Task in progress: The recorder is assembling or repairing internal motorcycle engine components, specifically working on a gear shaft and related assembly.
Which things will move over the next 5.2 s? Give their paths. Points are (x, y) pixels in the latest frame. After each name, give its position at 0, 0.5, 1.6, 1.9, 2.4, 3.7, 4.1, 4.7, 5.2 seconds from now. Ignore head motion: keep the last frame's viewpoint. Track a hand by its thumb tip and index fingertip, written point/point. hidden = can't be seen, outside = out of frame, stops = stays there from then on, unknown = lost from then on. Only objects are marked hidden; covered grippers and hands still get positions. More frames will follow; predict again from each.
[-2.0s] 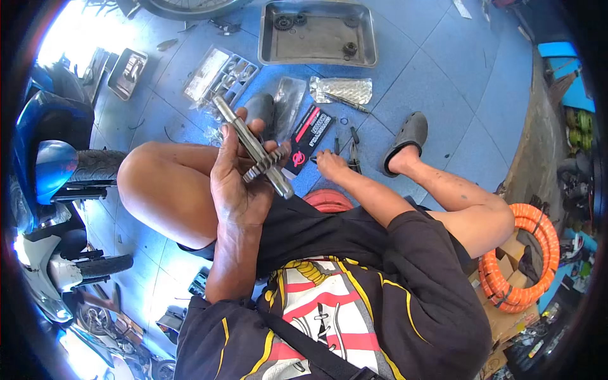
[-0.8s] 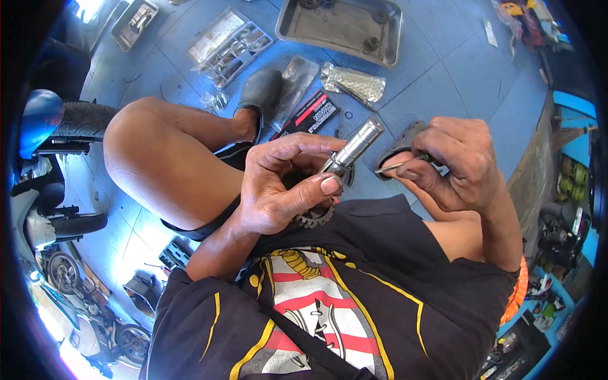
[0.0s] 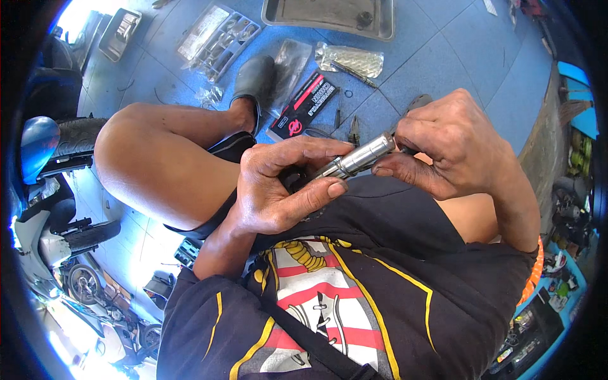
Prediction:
steel gear shaft: (342, 167) (348, 172) (343, 181) (341, 178) (337, 167) (344, 168) (343, 156) (324, 165) (284, 140)
small black-handled screwdriver: (399, 152) (399, 154) hidden hidden (378, 169) (383, 174) (382, 168) (400, 146) (392, 106)
left hand: (340, 186)/(342, 149) (344, 190)/(349, 159) (341, 196)/(347, 166) (341, 191)/(345, 163) (339, 180)/(337, 152) (345, 181)/(346, 153) (349, 171)/(344, 141) (310, 168)/(330, 132) (278, 120)/(284, 108)
right hand: (393, 166)/(415, 148) (387, 176)/(416, 153) (378, 184)/(410, 161) (379, 186)/(405, 163) (374, 182)/(407, 167) (375, 186)/(406, 172) (389, 189)/(407, 176) (408, 157)/(413, 146) (371, 110)/(372, 107)

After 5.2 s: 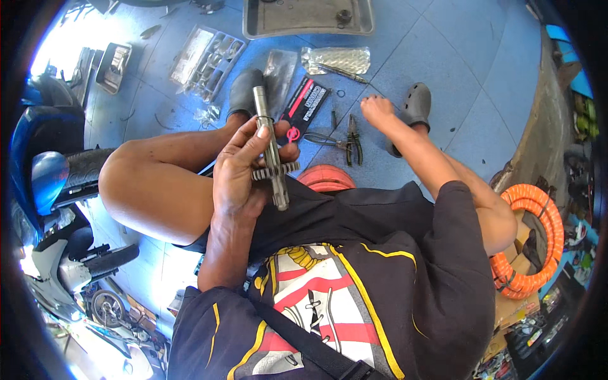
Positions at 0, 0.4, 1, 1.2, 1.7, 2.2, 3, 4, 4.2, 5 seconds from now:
steel gear shaft: (271, 149) (273, 150) (270, 156) (285, 147) (294, 134) (297, 94) (303, 119) (311, 108) stops
green-handled circlip pliers: (326, 141) (333, 96) (343, 26) (395, 35) (364, 52) (337, 75) (345, 144) (340, 113) stops
left hand: (260, 131)/(267, 119) (269, 130)/(272, 114) (252, 143)/(274, 117) (282, 154)/(292, 125) (309, 143)/(301, 120) (308, 99)/(297, 93) (305, 120)/(309, 119) (313, 109)/(319, 108) stops
right hand: (365, 107)/(366, 104) (317, 144)/(317, 140) (374, 7)/outside (469, 0)/outside outside (339, 77)/(338, 72) (347, 144)/(354, 148) (360, 123)/(357, 112) (362, 121)/(359, 109) (368, 116)/(361, 107)

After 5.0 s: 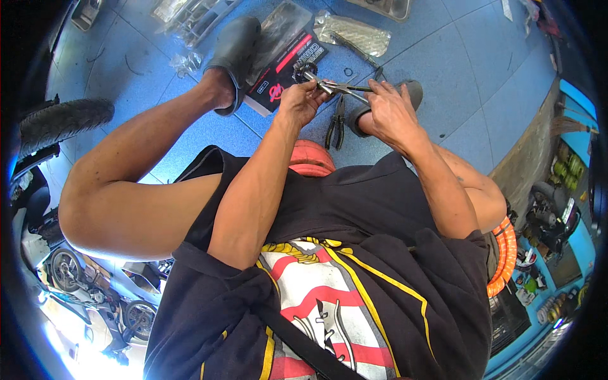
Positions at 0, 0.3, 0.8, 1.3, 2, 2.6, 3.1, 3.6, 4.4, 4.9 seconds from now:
steel gear shaft: (313, 78) (313, 77) (315, 76) (319, 78) (320, 78) (313, 74) (304, 59) (295, 63) stops
green-handled circlip pliers: (348, 90) (349, 89) (348, 87) (350, 89) (345, 90) (344, 88) (340, 72) (327, 84) stops
left hand: (312, 79)/(318, 80) (312, 78)/(317, 79) (316, 77)/(317, 76) (322, 75)/(318, 69) (321, 76)/(317, 69) (318, 80)/(312, 66) (301, 69)/(300, 53) (289, 65)/(298, 51) (286, 60)/(295, 56) (288, 59)/(298, 56)
right hand: (377, 107)/(371, 94) (377, 108)/(371, 92) (370, 112)/(371, 102) (366, 112)/(370, 111) (353, 110)/(358, 110) (357, 109)/(362, 105) (348, 87)/(350, 86) (330, 101)/(319, 97) (330, 103)/(319, 100) (335, 108)/(318, 100)

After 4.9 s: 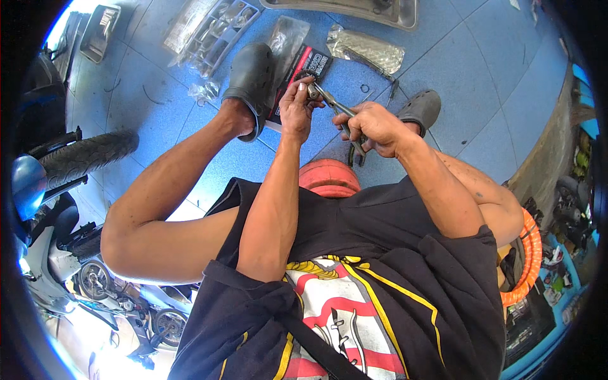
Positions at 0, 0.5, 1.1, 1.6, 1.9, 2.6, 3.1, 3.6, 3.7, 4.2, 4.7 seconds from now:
steel gear shaft: (311, 88) (312, 89) (312, 92) (316, 101) (317, 101) (318, 100) (319, 100) (320, 98) (320, 98) (320, 94) (315, 90)
green-handled circlip pliers: (342, 108) (344, 110) (343, 114) (347, 124) (349, 123) (350, 122) (351, 119) stops
left hand: (302, 83)/(312, 79) (303, 86)/(312, 80) (306, 91)/(314, 85) (315, 102)/(318, 95) (318, 103)/(320, 95) (318, 102)/(320, 94) (319, 101)/(321, 93) (319, 99)/(322, 92) (319, 98)/(322, 91) (320, 94)/(322, 87) (312, 91)/(317, 84)
right hand: (351, 133)/(335, 125) (358, 133)/(342, 127) (354, 136)/(340, 130) (356, 145)/(347, 137) (360, 144)/(346, 136) (365, 135)/(347, 130) (357, 135)/(347, 133) (361, 140)/(347, 133) (361, 140)/(347, 132) (363, 142)/(345, 132) (365, 133)/(344, 127)

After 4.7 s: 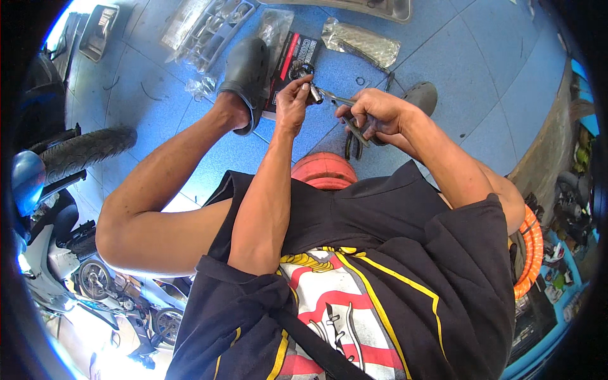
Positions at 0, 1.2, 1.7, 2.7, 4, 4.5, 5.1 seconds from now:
steel gear shaft: (310, 84) (311, 83) (311, 82) (311, 81) (311, 80) (311, 78) (288, 59)
green-handled circlip pliers: (345, 107) (347, 102) (346, 97) (347, 95) (346, 94) (345, 95) (341, 61)
left hand: (307, 84)/(312, 77) (310, 84)/(314, 77) (310, 83)/(314, 77) (309, 81)/(313, 74) (310, 80)/(315, 74) (309, 78)/(314, 72) (280, 57)/(289, 51)
right hand: (360, 124)/(340, 119) (360, 114)/(342, 112) (359, 105)/(345, 106) (356, 105)/(343, 105) (353, 105)/(345, 104) (355, 106)/(339, 107) (335, 84)/(330, 80)

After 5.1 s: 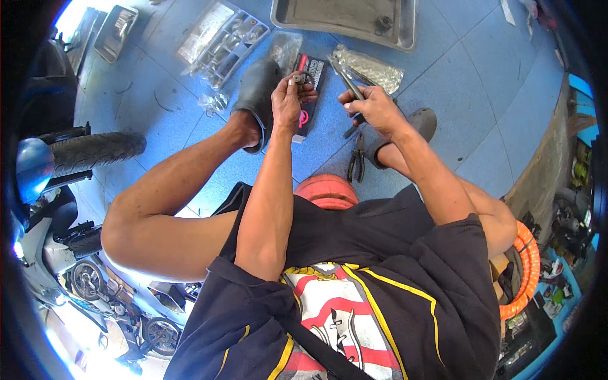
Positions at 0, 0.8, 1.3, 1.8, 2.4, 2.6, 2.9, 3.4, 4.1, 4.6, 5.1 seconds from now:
steel gear shaft: (301, 82) (334, 76) (362, 201) (360, 236) (348, 220) (351, 217) stops
green-handled circlip pliers: (351, 87) (346, 14) (477, 84) (474, 161) (430, 183) (438, 179) (440, 188) (435, 190) (434, 192) (434, 195) (433, 190)
left hand: (294, 79)/(303, 74) (335, 63)/(335, 49) (358, 192)/(377, 133) (373, 259)/(375, 189) (366, 240)/(363, 193) (370, 237)/(365, 192) (376, 239)/(371, 193) (370, 234)/(367, 195) (372, 232)/(365, 196) (370, 232)/(366, 198) (374, 236)/(363, 204)
right hand: (345, 109)/(340, 104) (327, 36)/(338, 44) (458, 144)/(446, 112) (522, 174)/(518, 143) (460, 196)/(470, 147) (458, 202)/(477, 149) (454, 206)/(479, 154) (447, 208)/(470, 157) (447, 209)/(455, 168) (448, 215)/(459, 169) (450, 210)/(462, 164)

